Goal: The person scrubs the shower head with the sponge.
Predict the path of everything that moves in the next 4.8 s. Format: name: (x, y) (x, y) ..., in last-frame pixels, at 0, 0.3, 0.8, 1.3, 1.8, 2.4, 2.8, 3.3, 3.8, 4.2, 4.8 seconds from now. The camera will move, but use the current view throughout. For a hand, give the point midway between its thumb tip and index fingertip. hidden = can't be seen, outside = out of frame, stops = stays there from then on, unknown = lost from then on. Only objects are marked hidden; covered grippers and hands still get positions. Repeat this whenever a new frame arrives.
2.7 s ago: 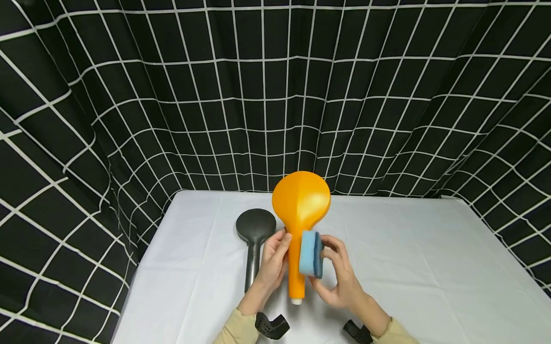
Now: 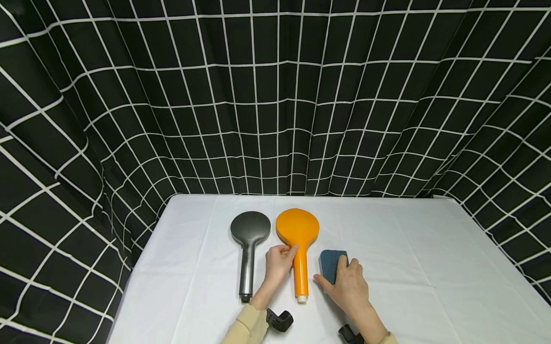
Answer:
dark grey shower head: (249, 243) (249, 243) (249, 243) (250, 242) (249, 242) (275, 213) (284, 236) (290, 211) (278, 247) (287, 234) (281, 236)
blue sponge: (332, 265) (332, 264) (332, 265) (333, 264) (334, 263) (284, 237) (304, 199) (269, 228) (277, 211) (305, 189) (289, 206)
left hand: (302, 248) (291, 244) (244, 245) (251, 255) (257, 255) (279, 252) (287, 257) (286, 253) stops
right hand: (334, 272) (334, 272) (336, 266) (335, 274) (339, 269) (291, 246) (304, 208) (278, 236) (284, 224) (305, 199) (298, 218)

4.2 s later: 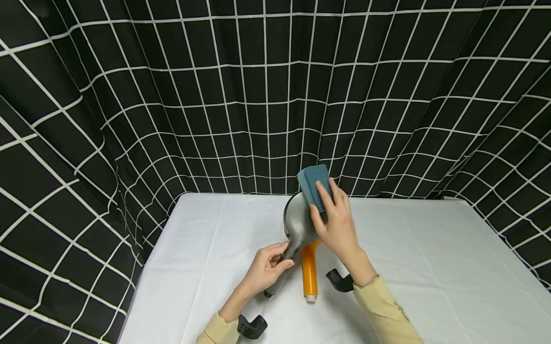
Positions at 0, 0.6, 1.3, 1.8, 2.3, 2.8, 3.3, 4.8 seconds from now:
dark grey shower head: (298, 233) (292, 235) (294, 232) (297, 199) (291, 228) (290, 226) (290, 233) (294, 230)
blue sponge: (315, 188) (300, 205) (308, 207) (291, 228) (317, 203) (328, 196) (312, 212) (324, 199)
right hand: (315, 199) (308, 217) (316, 220) (304, 239) (321, 219) (331, 211) (320, 227) (333, 208)

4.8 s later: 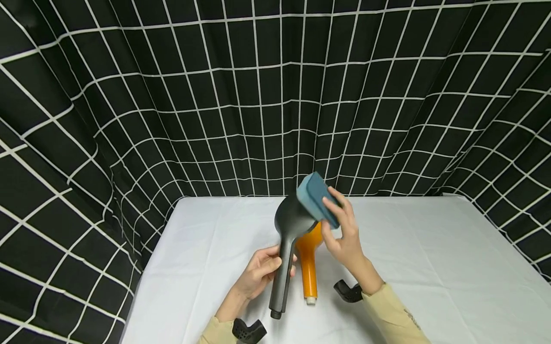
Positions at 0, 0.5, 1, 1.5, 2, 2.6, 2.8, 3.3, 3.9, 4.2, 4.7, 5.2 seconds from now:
dark grey shower head: (290, 232) (286, 224) (293, 230) (293, 231) (289, 226) (291, 235) (291, 236) (291, 235) (279, 242) (289, 233) (308, 212) (306, 213)
blue sponge: (319, 200) (326, 209) (333, 198) (330, 196) (333, 206) (338, 203) (339, 205) (338, 204) (300, 229) (332, 202) (293, 231) (290, 237)
left hand: (294, 258) (291, 249) (291, 246) (289, 246) (282, 243) (282, 247) (281, 246) (279, 246) (277, 245) (277, 246) (277, 247) (280, 250)
right hand: (328, 209) (338, 212) (343, 204) (340, 200) (342, 208) (347, 204) (346, 206) (347, 206) (309, 241) (329, 216) (297, 245) (295, 250)

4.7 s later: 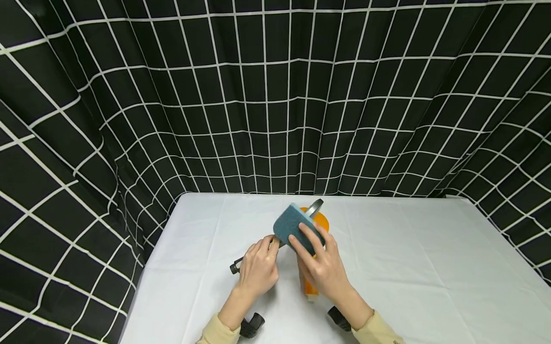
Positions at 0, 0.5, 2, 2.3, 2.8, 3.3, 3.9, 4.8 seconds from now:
dark grey shower head: (313, 210) (310, 211) (297, 240) (302, 235) (303, 235) (302, 235) (303, 235) (293, 237)
blue sponge: (298, 229) (294, 235) (315, 210) (327, 205) (333, 201) (328, 204) (326, 200) (309, 221)
left hand: (280, 245) (283, 248) (302, 251) (304, 254) (303, 253) (301, 253) (302, 255) (298, 253)
right hand: (301, 244) (299, 249) (321, 224) (329, 218) (334, 214) (332, 215) (330, 210) (320, 227)

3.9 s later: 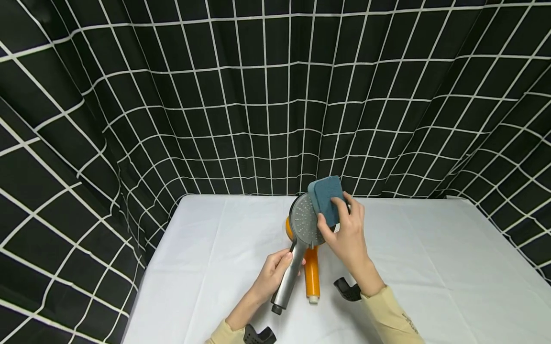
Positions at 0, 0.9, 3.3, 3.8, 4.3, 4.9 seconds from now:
dark grey shower head: (303, 236) (293, 237) hidden hidden hidden (289, 226)
blue sponge: (326, 201) (309, 222) (280, 268) (288, 250) (288, 262) (287, 263)
right hand: (330, 211) (320, 228) (288, 282) (293, 267) (297, 278) (296, 277)

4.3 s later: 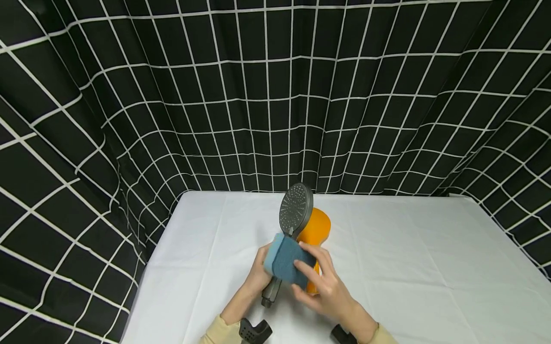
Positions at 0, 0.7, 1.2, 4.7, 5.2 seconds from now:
blue sponge: (289, 261) (288, 262) (294, 254) (270, 302) (288, 253)
right hand: (298, 276) (297, 276) (301, 270) (282, 307) (297, 267)

